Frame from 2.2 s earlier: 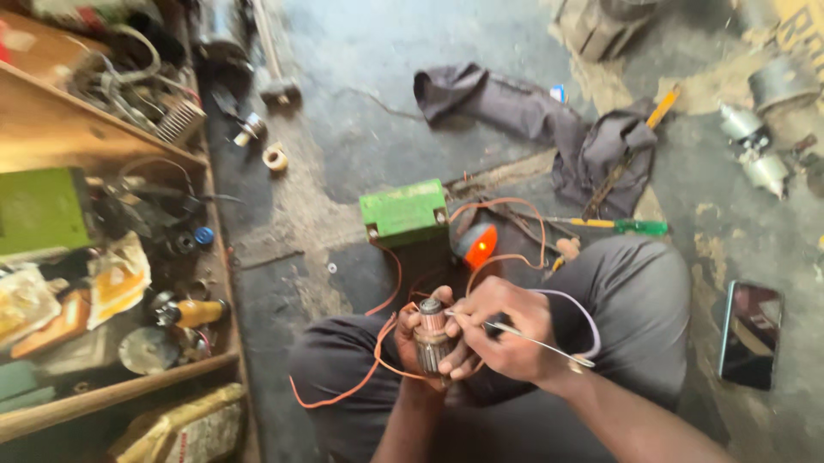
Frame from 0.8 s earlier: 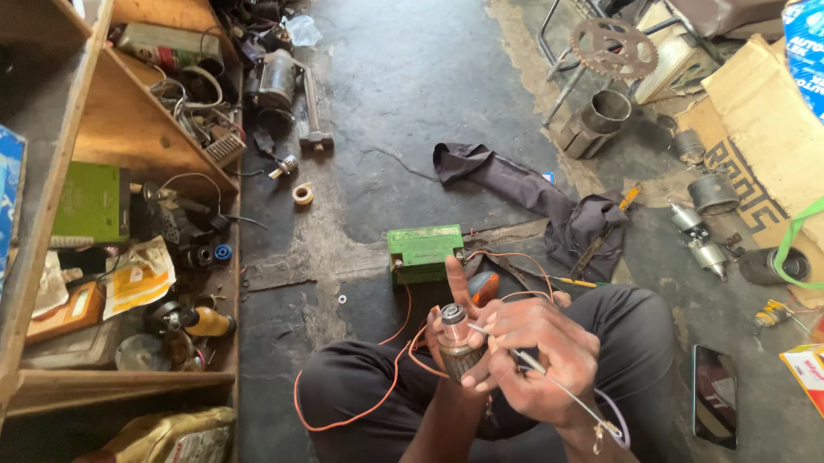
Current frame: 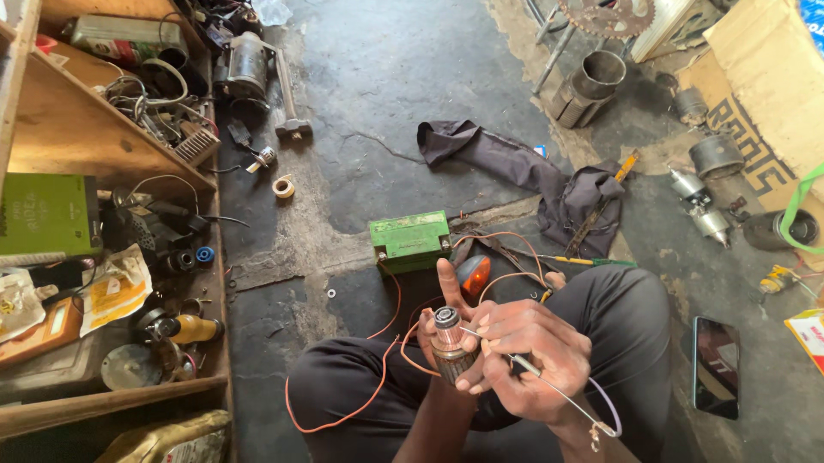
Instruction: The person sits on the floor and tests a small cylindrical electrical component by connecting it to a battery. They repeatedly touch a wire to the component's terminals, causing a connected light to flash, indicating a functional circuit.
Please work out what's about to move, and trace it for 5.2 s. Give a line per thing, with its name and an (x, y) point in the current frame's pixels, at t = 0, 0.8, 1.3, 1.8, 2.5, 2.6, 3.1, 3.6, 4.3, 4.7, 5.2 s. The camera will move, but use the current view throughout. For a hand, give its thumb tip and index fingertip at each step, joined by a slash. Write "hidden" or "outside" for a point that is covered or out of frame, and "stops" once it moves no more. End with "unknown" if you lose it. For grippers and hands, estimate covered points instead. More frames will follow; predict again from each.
cylindrical motor armature: (452, 345) (440, 360) (439, 362) (439, 362) (439, 365) (439, 365) (436, 368) (436, 370) (501, 327) (512, 352) (494, 350)
metal probe with purple wire: (528, 367) (512, 381) (508, 385) (507, 381) (511, 388) (511, 389) (509, 394) (508, 398) (602, 357) (611, 323) (552, 305)
orange test wire: (406, 354) (396, 368) (394, 369) (394, 368) (397, 365) (397, 365) (398, 363) (397, 364) (497, 386) (514, 401) (499, 408)
left hand: (431, 321)/(444, 261) (418, 335)/(430, 282) (416, 336)/(433, 279) (421, 338)/(436, 280) (413, 333)/(438, 281) (413, 332)/(438, 282) (417, 337)/(435, 285) (432, 320)/(454, 265) (516, 332)/(491, 265) (512, 357)/(518, 333) (496, 357)/(502, 339)
right hand: (492, 344)/(501, 345) (477, 357)/(485, 361) (476, 360)/(482, 364) (475, 356)/(484, 363) (478, 361)/(484, 365) (476, 361)/(482, 366) (476, 365)/(481, 367) (475, 366)/(480, 369) (567, 328)/(574, 328) (569, 312)/(574, 309) (529, 330)/(541, 303)

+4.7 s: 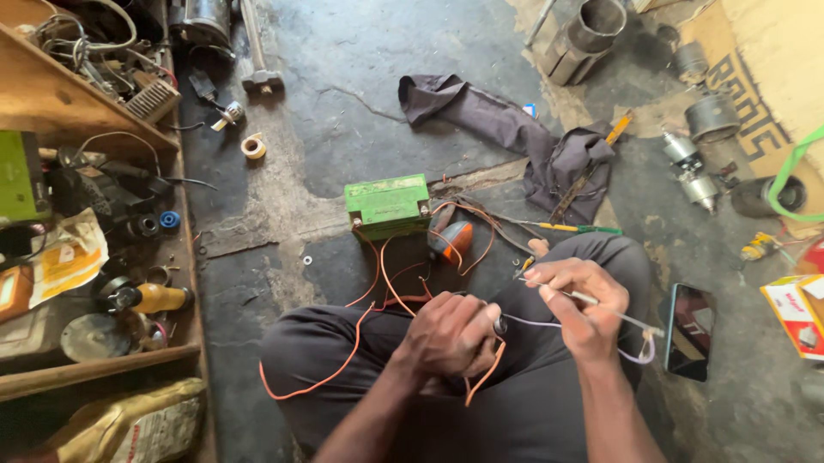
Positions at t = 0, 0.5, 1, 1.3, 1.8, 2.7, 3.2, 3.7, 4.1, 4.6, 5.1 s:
cylindrical motor armature: (487, 328) (468, 325) (471, 326) (471, 326) (473, 324) (467, 316) (473, 322) stops
metal probe with purple wire: (588, 301) (530, 281) (520, 285) (520, 285) (526, 284) (542, 277) (524, 286) (518, 287) stops
orange test wire: (485, 377) (470, 384) stops
left hand: (486, 333)/(493, 309) (470, 333)/(476, 315) (474, 329)/(457, 328) (475, 327)/(458, 327) (476, 329)/(461, 326) (467, 321)/(453, 310) (476, 331)/(460, 318) stops
right hand: (547, 288)/(551, 286) (505, 305)/(518, 279) (502, 306)/(513, 284) (500, 306)/(510, 282) (503, 302)/(516, 281) (515, 291)/(533, 273) (501, 299)/(515, 281) (497, 302)/(511, 281) stops

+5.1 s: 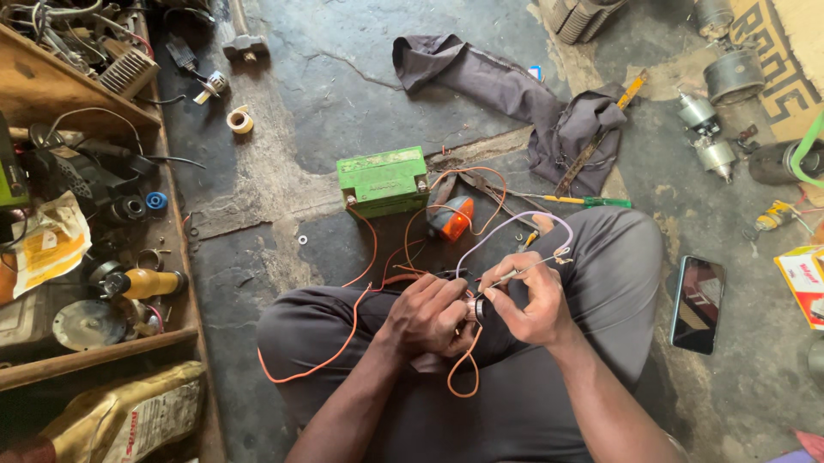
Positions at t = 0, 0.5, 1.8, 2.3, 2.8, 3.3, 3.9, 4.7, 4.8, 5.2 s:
left hand: (467, 315)/(455, 308) (470, 316)/(457, 306) (470, 313)/(459, 303) (470, 315)/(458, 304) (469, 315)/(458, 302) (468, 312)/(458, 300) (467, 309)/(454, 299) stops

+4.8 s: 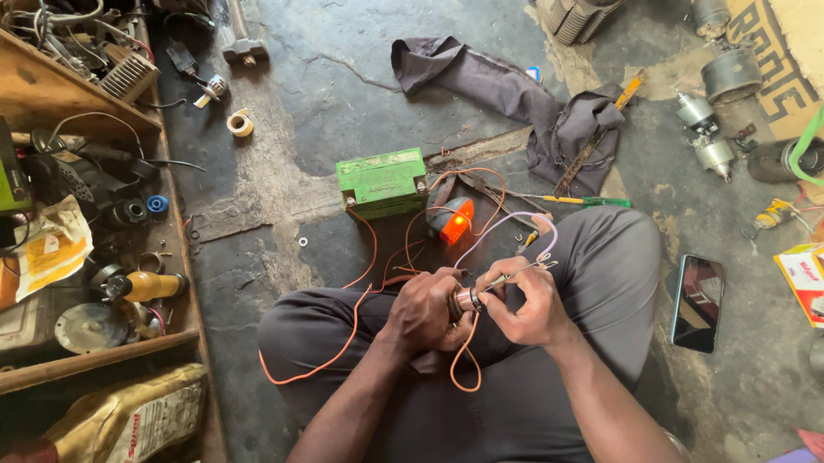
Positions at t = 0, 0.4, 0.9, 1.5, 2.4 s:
orange test wire: (465, 361) (465, 361) (464, 361) (463, 360) (444, 353)
left hand: (470, 311)/(456, 292) (468, 312)/(454, 295) (469, 309)/(456, 282) (467, 308)/(452, 277) (469, 303)/(444, 266)

